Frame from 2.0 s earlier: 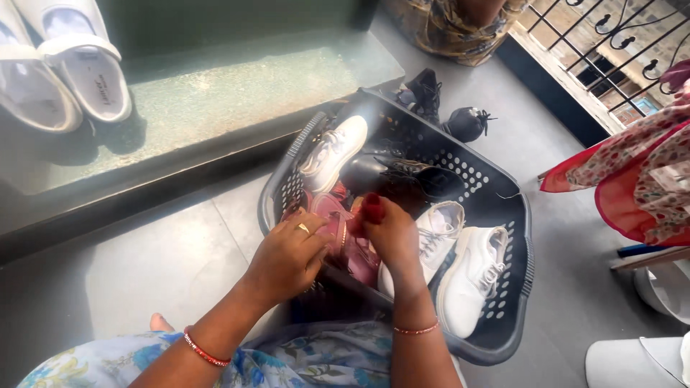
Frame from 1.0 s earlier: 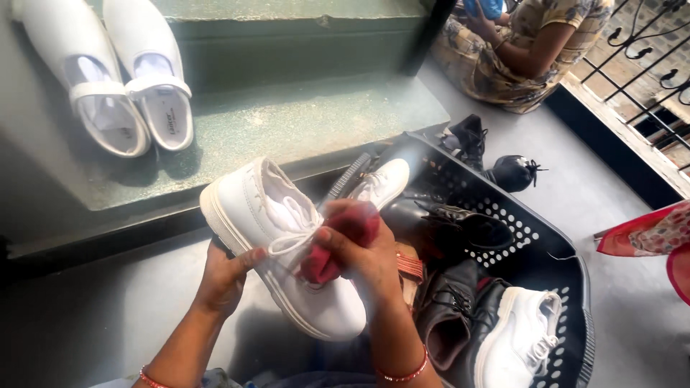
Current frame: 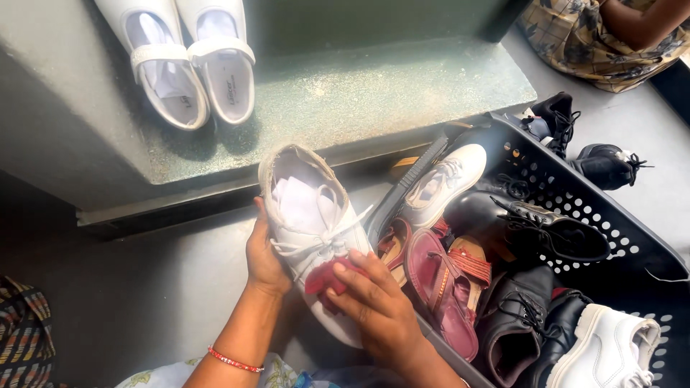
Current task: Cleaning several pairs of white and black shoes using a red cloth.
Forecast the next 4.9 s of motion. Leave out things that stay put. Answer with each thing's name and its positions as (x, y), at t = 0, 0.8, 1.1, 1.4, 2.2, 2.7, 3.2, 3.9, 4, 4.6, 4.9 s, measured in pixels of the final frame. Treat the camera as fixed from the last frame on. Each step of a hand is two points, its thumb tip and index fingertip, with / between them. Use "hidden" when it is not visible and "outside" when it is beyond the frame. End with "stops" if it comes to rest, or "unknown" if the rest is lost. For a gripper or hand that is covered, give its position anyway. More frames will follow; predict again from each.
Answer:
red cloth: (332, 276) (364, 274) (371, 305) (370, 308) (373, 325) (382, 352) (374, 302) (324, 272) (329, 281) (394, 235) (393, 243)
white lace-up shoe: (315, 239) (322, 253) (334, 257) (336, 256) (332, 279) (313, 264) (312, 269) (301, 261) (309, 277) (335, 318) (329, 294)
left hand: (257, 198)/(299, 183) (259, 208)/(289, 184) (283, 226)/(293, 184) (291, 234)/(293, 184) (328, 234)/(288, 183) (287, 217)/(293, 191) (280, 218)/(293, 191) (270, 212)/(293, 198) (282, 218)/(303, 202) (334, 256)/(361, 248) (301, 237)/(328, 229)
right hand: (351, 306)/(332, 291) (384, 290)/(375, 288) (364, 283)/(378, 257) (369, 281)/(375, 274) (363, 297)/(364, 296) (379, 314)/(383, 315) (388, 264)/(375, 249) (323, 314)/(320, 295) (323, 317)/(324, 301) (412, 261)/(406, 236) (403, 263)/(395, 256)

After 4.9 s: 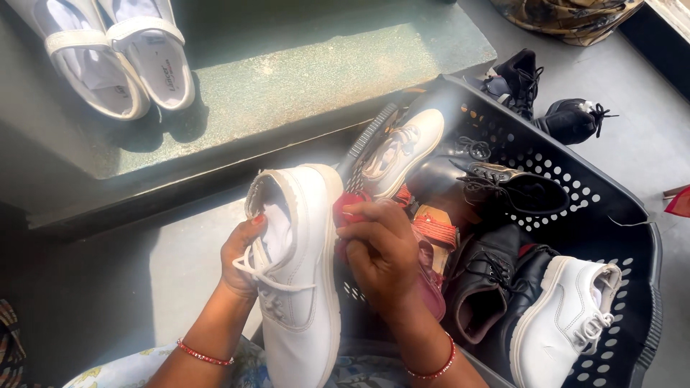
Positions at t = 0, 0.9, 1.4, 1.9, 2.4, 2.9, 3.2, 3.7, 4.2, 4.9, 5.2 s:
red cloth: (349, 216) (373, 248) (333, 266) (423, 207) (378, 210) (341, 201) (425, 200) (321, 212) (317, 212) (359, 187) (370, 185)
white lace-up shoe: (298, 275) (312, 302) (303, 313) (332, 219) (345, 228) (356, 224) (345, 229) (358, 220) (352, 216) (339, 207) (342, 206)
left hand: (262, 220)/(292, 210) (320, 282)/(344, 217) (330, 300)/(338, 202) (274, 230)/(262, 202) (319, 266)/(312, 198) (300, 272)/(301, 214) (298, 275)/(305, 215) (298, 248)/(311, 193) (284, 225)/(301, 202) (303, 242)/(294, 190) (315, 249)/(304, 195)
right hand: (362, 235)/(351, 228) (398, 242)/(400, 232) (344, 293)/(316, 259) (431, 224)/(429, 209) (379, 242)/(371, 197) (336, 245)/(317, 225) (421, 214)/(407, 191) (310, 277)/(290, 243) (314, 261)/(300, 260) (355, 226)/(349, 216) (358, 222)/(347, 212)

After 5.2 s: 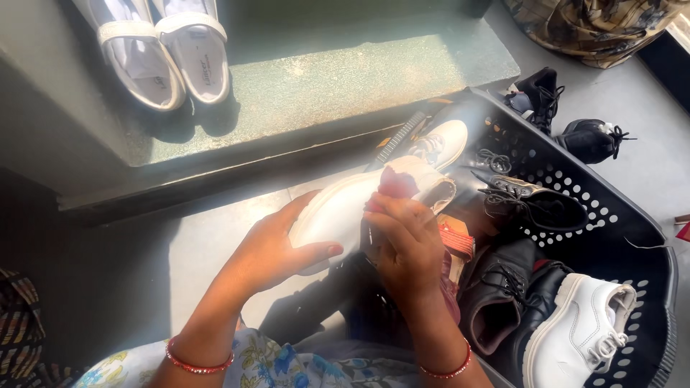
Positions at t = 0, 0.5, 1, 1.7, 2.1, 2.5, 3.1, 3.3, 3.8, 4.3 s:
red cloth: (395, 188) (316, 231) (385, 201) (390, 196) (324, 223) (393, 183) (335, 222) (346, 218) (460, 177) (290, 252)
white lace-up shoe: (364, 207) (356, 201) (354, 196) (352, 193) (361, 177) (366, 201) (385, 202) (387, 230) (373, 241) (387, 235)
left hand: (338, 247)/(327, 194) (306, 210)/(289, 166) (300, 204)/(304, 180) (312, 208)/(295, 184) (321, 241)/(309, 177) (320, 266)/(317, 197) (326, 284)/(329, 219) (318, 300)/(331, 220) (317, 300)/(336, 213) (297, 277)/(323, 216)
right hand: (380, 223)/(371, 213) (324, 265)/(306, 240) (383, 232)/(379, 192) (378, 222)/(379, 190) (326, 263)/(311, 230) (394, 210)/(394, 193) (339, 265)/(329, 245) (352, 264)/(338, 250) (456, 203)/(456, 181) (298, 304)/(272, 275)

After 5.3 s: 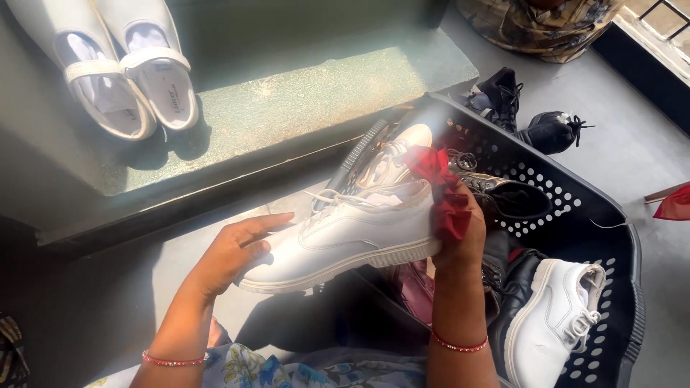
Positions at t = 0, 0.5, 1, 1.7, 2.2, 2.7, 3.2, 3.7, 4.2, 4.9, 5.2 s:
red cloth: (442, 194) (377, 212) (325, 220) (384, 218) (329, 212) (323, 217) (336, 205) (275, 250) (390, 183) (331, 199) (346, 202)
white lace-up shoe: (343, 237) (317, 226) (335, 226) (339, 251) (337, 238) (332, 232) (316, 221) (322, 226) (304, 205) (310, 227) (311, 228)
left hand: (275, 256)/(291, 222) (240, 206)/(239, 195) (324, 271)/(297, 191) (316, 298)/(345, 254) (315, 293)/(310, 205) (299, 292)/(303, 207) (287, 275)/(273, 192) (277, 255)/(270, 201) (268, 233)/(249, 204) (267, 274)/(254, 201) (272, 265)/(260, 183)
right hand: (453, 186)/(438, 166) (392, 203)/(383, 191) (328, 262)/(320, 246) (391, 221)/(376, 210) (324, 258)/(314, 224) (316, 253)/(310, 231) (335, 236)/(326, 214) (268, 297)/(254, 272) (381, 216)/(377, 181) (333, 235)/(313, 216) (356, 227)/(340, 204)

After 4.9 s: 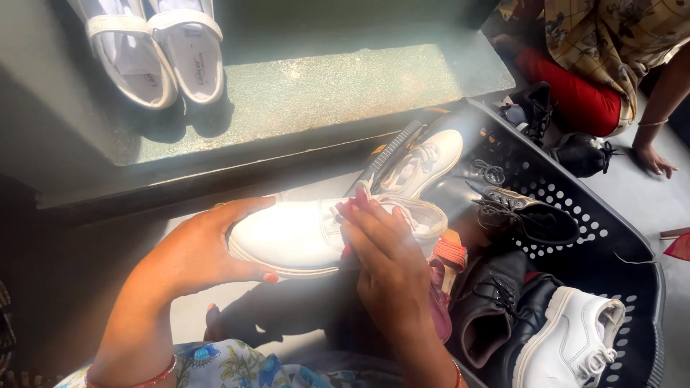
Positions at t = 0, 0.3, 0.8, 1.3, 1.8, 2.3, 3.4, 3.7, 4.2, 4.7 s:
red cloth: (358, 207) (374, 211) (338, 226) (417, 244) (373, 234) (389, 201) (313, 58) (350, 123) (410, 164) (381, 214)
white lace-up shoe: (334, 235) (336, 239) (355, 261) (334, 270) (331, 273) (324, 215) (257, 15) (249, 18) stops
white strap shoe: (424, 165) (424, 165) (424, 165) (424, 165) (424, 165) (424, 165) (424, 165) (424, 165) (424, 157) (330, 194)
left hand: (278, 278)/(271, 196) (284, 269)/(280, 178) (287, 288)/(313, 207) (275, 308)/(302, 203) (281, 295)/(312, 219) (264, 195)/(243, 144) (294, 199)/(287, 155) (313, 224)/(314, 181) (327, 260)/(342, 226) (304, 201)/(326, 185)
right hand: (356, 246)/(338, 223) (380, 240)/(368, 213) (329, 274)/(322, 252) (427, 256)/(418, 245) (389, 301)/(363, 254) (401, 226)/(385, 189) (305, 68)/(315, 45) (353, 99)/(361, 79) (404, 175)/(420, 152) (369, 248)/(375, 212)

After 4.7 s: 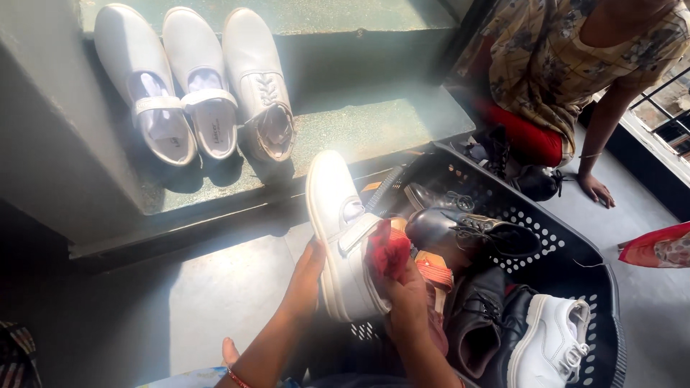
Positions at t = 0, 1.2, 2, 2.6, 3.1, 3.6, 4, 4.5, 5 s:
red cloth: (388, 250) (327, 324) (408, 284) (374, 275) (406, 245) (416, 237) (378, 279) (421, 244) (364, 252)
white strap shoe: (345, 237) (325, 238) (358, 271) (375, 263) (376, 290) (376, 287) (377, 266) (372, 285) (327, 252)
left hand: (327, 245)/(339, 229) (286, 246)/(334, 232) (326, 268)/(351, 254) (372, 312)/(365, 263) (375, 326)/(377, 268) (371, 328)/(372, 266) (370, 322)/(368, 287) (366, 326)/(365, 268) (310, 261)/(329, 244)
right hand: (382, 280)/(383, 249) (325, 337)/(324, 334) (395, 280)/(404, 258) (346, 315)/(350, 280) (409, 271)/(405, 248) (409, 266)/(416, 236) (358, 316)/(346, 297) (409, 270)/(420, 236) (357, 301)/(365, 259)

